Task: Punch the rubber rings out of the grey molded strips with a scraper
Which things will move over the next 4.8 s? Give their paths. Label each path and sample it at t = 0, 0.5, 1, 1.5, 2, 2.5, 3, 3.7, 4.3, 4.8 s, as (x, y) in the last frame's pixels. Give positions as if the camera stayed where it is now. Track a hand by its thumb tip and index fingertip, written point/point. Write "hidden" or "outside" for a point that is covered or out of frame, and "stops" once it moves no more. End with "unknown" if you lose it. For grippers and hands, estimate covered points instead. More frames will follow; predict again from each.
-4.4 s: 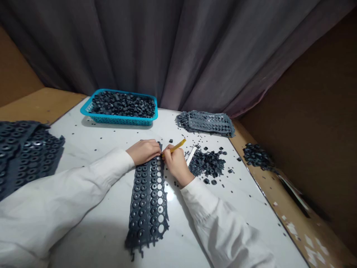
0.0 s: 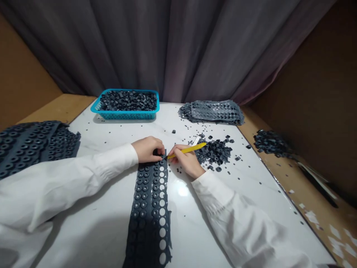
yellow scraper: (187, 150) (185, 150) (183, 151) (186, 149) (184, 148) (186, 149) (181, 156) (287, 137) (188, 142) (183, 144)
grey molded strip of rings: (151, 203) (153, 199) (154, 196) (153, 195) (153, 194) (154, 189) (154, 189) (154, 189) (157, 190) (155, 193)
left hand: (161, 158)/(164, 156) (163, 157)/(162, 159) (162, 156)/(162, 159) (161, 153)/(163, 152) (166, 151)/(163, 155) (162, 140)/(160, 142) (168, 142)/(170, 144) (148, 96)/(153, 92) (163, 148)/(165, 147) (165, 146)/(163, 149)
right hand: (174, 152)/(169, 156) (173, 152)/(170, 160) (172, 152)/(170, 160) (174, 148)/(170, 153) (173, 149)/(171, 155) (174, 148)/(170, 154) (167, 147)/(177, 147) (282, 133)/(297, 135) (176, 143)/(170, 145) (174, 145)/(171, 149)

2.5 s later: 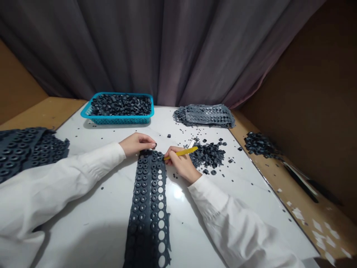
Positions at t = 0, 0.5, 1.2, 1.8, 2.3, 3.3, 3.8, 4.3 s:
yellow scraper: (181, 153) (177, 162) (274, 139) (183, 146) (179, 149) (204, 150) (214, 186) (147, 143)
grey molded strip of rings: (150, 201) (150, 201) (150, 201) (154, 201) (153, 204) (150, 214) hidden (116, 226)
left hand: (157, 146)/(156, 147) (164, 148)/(166, 150) (142, 100)/(147, 96) (159, 154)/(161, 152) (160, 151)/(158, 154) (154, 158)/(153, 153) (107, 155)/(107, 155) (137, 230)/(137, 232)
right hand: (169, 153)/(166, 159) (163, 153)/(173, 153) (269, 135)/(282, 137) (171, 148)/(166, 150) (170, 150)/(166, 154) (189, 135)/(181, 136) (200, 200)/(204, 174) (138, 135)/(141, 126)

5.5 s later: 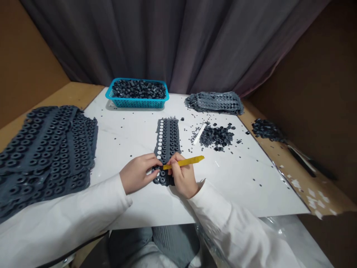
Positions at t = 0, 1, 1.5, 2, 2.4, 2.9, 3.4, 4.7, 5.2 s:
yellow scraper: (184, 162) (184, 165) (192, 165) (185, 164) (187, 165) (192, 185) (189, 190) (200, 188) (197, 182)
left hand: (157, 170)/(162, 168) (156, 165)/(157, 164) (156, 162)/(161, 159) (157, 161)/(159, 162) (157, 157)/(159, 160) (156, 182)/(160, 178) (158, 182)/(161, 180) (152, 164)/(152, 168) (153, 172)/(150, 170)
right hand: (173, 159)/(169, 167) (172, 160)/(170, 169) (178, 159)/(173, 167) (173, 158)/(169, 165) (174, 159)/(170, 166) (177, 175)/(172, 184) (173, 180)/(169, 188) (184, 176)/(179, 184) (183, 173)/(179, 185)

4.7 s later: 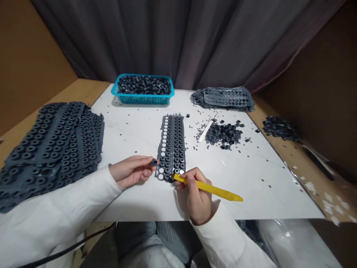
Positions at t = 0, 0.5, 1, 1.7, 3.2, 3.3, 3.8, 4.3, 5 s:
yellow scraper: (205, 187) (202, 181) (199, 182) (202, 183) (296, 111) (286, 111) (197, 164) (194, 165) (201, 159)
left hand: (156, 160)/(156, 164) (157, 168)/(155, 166) (166, 178)/(170, 177) (166, 158)/(163, 157) (149, 87)/(146, 76) (153, 89)/(149, 73) (165, 170)/(167, 167) (148, 132)/(148, 131) (159, 72)/(157, 68)
right hand: (189, 174)/(183, 181) (187, 171)/(183, 182) (184, 173)/(181, 184) (188, 172)/(182, 182) (287, 105)/(286, 106) (280, 104)/(274, 102) (186, 162)/(183, 167) (184, 163)/(182, 168) (186, 158)/(189, 159)

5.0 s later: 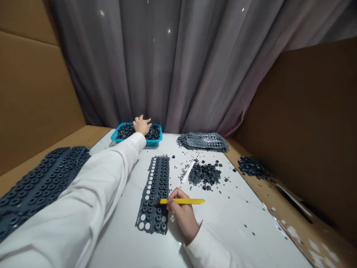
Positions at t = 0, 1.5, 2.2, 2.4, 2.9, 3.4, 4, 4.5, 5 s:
yellow scraper: (181, 201) (176, 213) (182, 210) (179, 210) (178, 211) (178, 210) (179, 205) stops
left hand: (151, 124)/(150, 120) (150, 220)/(149, 221) (146, 199)/(147, 198) (142, 201)/(149, 198) (151, 213)/(154, 212) (147, 180)/(147, 182) (155, 195)/(157, 196) (152, 205)/(151, 209) (153, 193)/(152, 196)
right hand: (168, 200)/(170, 201) (161, 214)/(164, 219) (165, 210)/(166, 211) (162, 211)/(164, 212) (161, 210)/(163, 213) (162, 210)/(164, 213) (162, 205)/(162, 205) stops

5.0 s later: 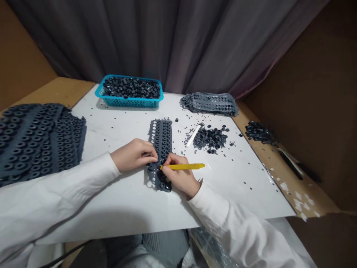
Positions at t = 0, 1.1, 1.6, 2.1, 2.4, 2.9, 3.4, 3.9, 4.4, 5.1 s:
yellow scraper: (182, 167) (187, 157) (182, 160) (180, 162) (179, 160) (179, 160) (181, 156) (179, 156) (183, 152) (178, 150)
left hand: (156, 158)/(155, 160) (151, 147)/(153, 145) (149, 141)/(151, 146) (155, 163)/(157, 162) (155, 162)/(156, 164) (155, 144)/(153, 146) (154, 158)/(159, 157) (156, 157)/(154, 163) (150, 144)/(152, 144) (158, 153)/(155, 156)
right hand: (165, 167)/(167, 170) (173, 145)/(165, 138) (167, 160)/(167, 161) (166, 161)/(166, 163) (165, 158)/(166, 164) (166, 158)/(168, 165) (166, 155)/(165, 158) (165, 155)/(166, 160) (168, 150)/(166, 153) (165, 150)/(165, 155)

